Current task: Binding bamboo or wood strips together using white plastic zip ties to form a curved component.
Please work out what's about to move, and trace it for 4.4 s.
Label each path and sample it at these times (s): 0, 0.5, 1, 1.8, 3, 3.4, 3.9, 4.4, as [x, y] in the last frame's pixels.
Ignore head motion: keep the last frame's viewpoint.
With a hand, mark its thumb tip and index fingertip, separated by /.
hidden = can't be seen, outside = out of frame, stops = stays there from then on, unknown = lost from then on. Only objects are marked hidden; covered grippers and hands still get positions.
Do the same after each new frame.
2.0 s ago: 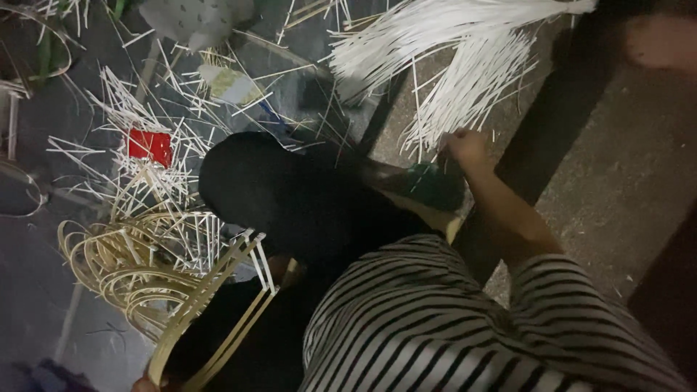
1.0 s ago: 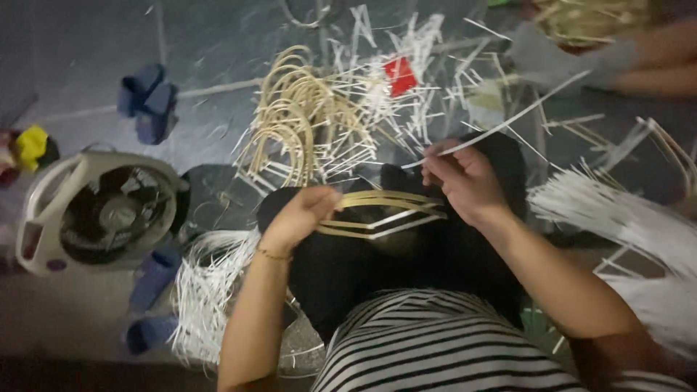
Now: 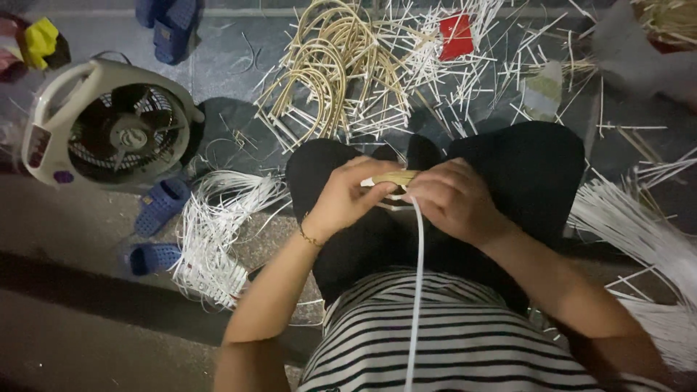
curved bamboo frame pair with white crossbars: [394, 180] [417, 188] [410, 178] [418, 191] [418, 192] [422, 187] [422, 192] [357, 166]
white plastic strip: [419, 278] [373, 77] [395, 218] [398, 101] [399, 121] [419, 230] [411, 148] [367, 123]
left hand: [393, 190]/[398, 170] [395, 198]/[396, 179] [395, 189]/[402, 176] [401, 208]/[403, 181] [403, 207]/[408, 180] [402, 196]/[408, 180] [403, 202]/[409, 179] [357, 131]/[364, 127]
right hand: [412, 195]/[413, 191] [396, 166]/[409, 171] [405, 207]/[397, 203] [398, 154]/[403, 170] [399, 160]/[408, 165] [420, 215]/[414, 210] [405, 159]/[412, 166] [565, 101]/[547, 113]

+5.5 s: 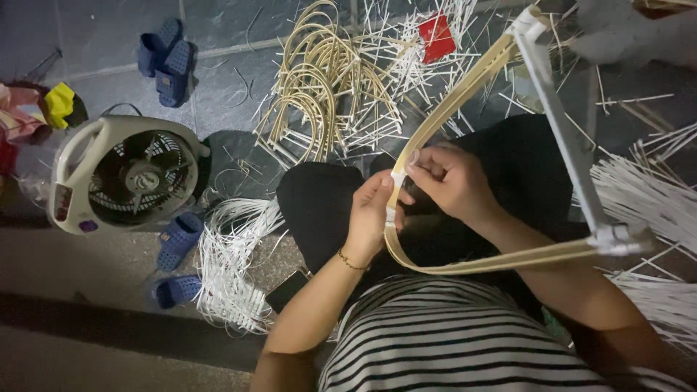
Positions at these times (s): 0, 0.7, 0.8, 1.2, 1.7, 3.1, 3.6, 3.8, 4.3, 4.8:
curved bamboo frame pair with white crossbars: [393, 201] [398, 200] [396, 200] [398, 197] [401, 195] [431, 181] [480, 198] [483, 195] [483, 201] [381, 99]
white plastic strip: [407, 166] [410, 165] [409, 169] [409, 169] [410, 167] [432, 208] [497, 213] [501, 205] [505, 204] hidden
green-handled scissors: [559, 305] [559, 305] [559, 305] [559, 305] [559, 305] [559, 305] [552, 278] [566, 293] [536, 260] [531, 286]
left hand: [388, 176]/[404, 177] [392, 177]/[409, 175] [391, 176]/[409, 175] [393, 175]/[409, 171] [397, 168]/[413, 168] [442, 161]/[447, 166] [482, 172]/[486, 168] [479, 164]/[482, 165] [480, 177]/[481, 177] [386, 141]/[395, 151]
right hand: [411, 170]/[416, 167] [416, 169]/[420, 166] [412, 177]/[416, 173] [411, 183]/[413, 175] [410, 196]/[412, 182] [542, 293]/[560, 273] [528, 296]/[547, 272] [508, 293]/[534, 265] [491, 281]/[512, 248] [545, 288]/[535, 286]

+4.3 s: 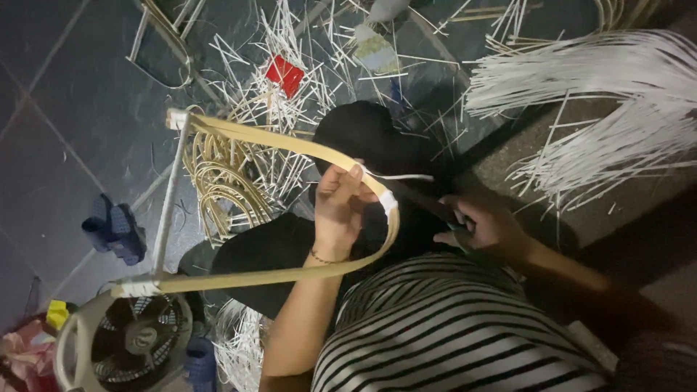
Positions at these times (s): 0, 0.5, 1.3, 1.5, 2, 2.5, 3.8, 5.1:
curved bamboo frame pair with white crossbars: [374, 185] [240, 159] [349, 168] [280, 157] [303, 234] [299, 250] [305, 247] [306, 250]
white plastic strip: hidden hidden [558, 162] [500, 112] [332, 166] [390, 280] [311, 223] [264, 190]
green-handled scissors: [438, 209] [515, 208] [439, 297] stops
left hand: [356, 169]/[360, 166] [267, 186]/[288, 186] [332, 204]/[326, 187] [283, 195]/[277, 181] [257, 256]/[257, 239] [294, 266]/[288, 260] [302, 263]/[290, 252] [305, 268]/[292, 254]
right hand: [438, 240]/[440, 200] [516, 205]/[511, 208] [553, 164]/[553, 159] [501, 120]/[493, 114] [320, 190]/[314, 185] [313, 270]/[309, 271] [274, 236]/[277, 228] [280, 222]/[300, 220]

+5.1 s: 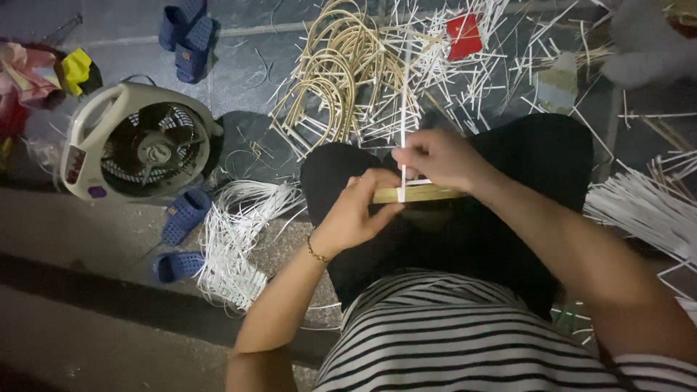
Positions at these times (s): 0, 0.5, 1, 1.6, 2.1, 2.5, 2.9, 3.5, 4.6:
curved bamboo frame pair with white crossbars: [414, 194] [415, 187] [415, 197] [397, 202] [406, 189] [416, 192] [415, 201] [413, 181] [397, 197]
white plastic strip: [404, 114] [400, 197] [402, 124] [393, 243] [398, 231] [407, 219] [402, 149] [399, 151] [416, 157]
left hand: [398, 209]/[399, 188] [395, 198]/[400, 186] [400, 212]/[399, 189] [391, 215]/[389, 212] [392, 200]/[395, 194] [398, 204]/[401, 196] [397, 214]/[403, 200] [377, 193]/[394, 173] [391, 171]/[408, 171]
right hand: [396, 153]/[408, 165] [405, 227]/[396, 222] [396, 159]/[407, 168] [407, 212]/[410, 213] [408, 214]/[403, 203] [410, 246]/[414, 238] [400, 163]/[412, 175] [436, 146]/[436, 151] [422, 161]/[424, 155]

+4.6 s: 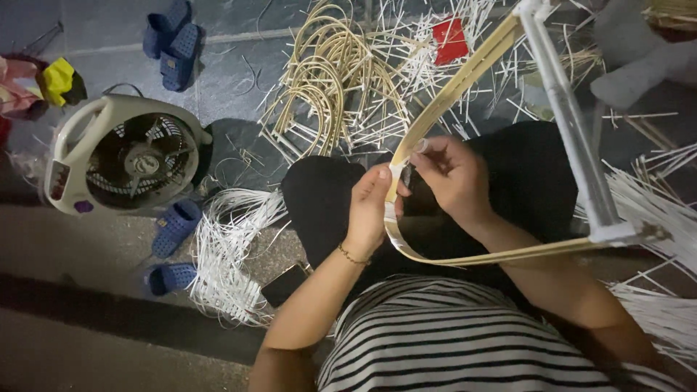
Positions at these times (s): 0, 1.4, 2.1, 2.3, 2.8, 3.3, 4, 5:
curved bamboo frame pair with white crossbars: [391, 196] [394, 176] [394, 175] [388, 173] [381, 170] [400, 184] [388, 192] [388, 191]
white plastic strip: [409, 156] [419, 149] [418, 146] [417, 145] [416, 143] [418, 162] [420, 164] [406, 190]
left hand: [384, 170]/[402, 169] [391, 164]/[403, 185] [388, 159]/[406, 173] [392, 166]/[404, 173] [394, 171]/[404, 170] [397, 171]/[409, 175] [389, 166]/[397, 175] [386, 160]/[402, 166]
right hand: [416, 159]/[418, 153] [416, 160]/[418, 158] [416, 148]/[414, 140] [410, 154]/[414, 150] [412, 162]/[410, 164] [414, 162]/[410, 170] [411, 207]/[405, 181] [414, 232]/[412, 228]

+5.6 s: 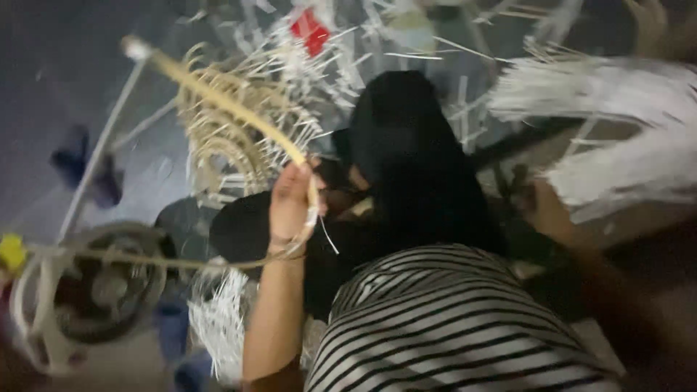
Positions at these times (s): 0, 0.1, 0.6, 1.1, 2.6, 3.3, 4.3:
curved bamboo frame pair with white crossbars: [309, 185] [313, 186] [350, 190] [366, 186] hidden hidden hidden
white plastic strip: [326, 231] [332, 218] [374, 221] [392, 201] hidden hidden hidden
green-handled scissors: [517, 196] [517, 196] [509, 194] [427, 205] hidden hidden hidden
bamboo arches with white crossbars: hidden hidden hidden hidden hidden [229, 163] [259, 127]
left hand: [303, 169]/[315, 165] [306, 163]/[314, 160] [332, 156]/[336, 157] [348, 152]/[352, 156] [193, 211]/[203, 205] [254, 182]/[243, 182] [253, 205]/[225, 192]
right hand: [511, 198]/[510, 188] [512, 217]/[513, 206] [503, 219]/[513, 192] [434, 236]/[440, 186] [309, 1]/outside [447, 159]/[468, 174] [364, 183]/[351, 158]

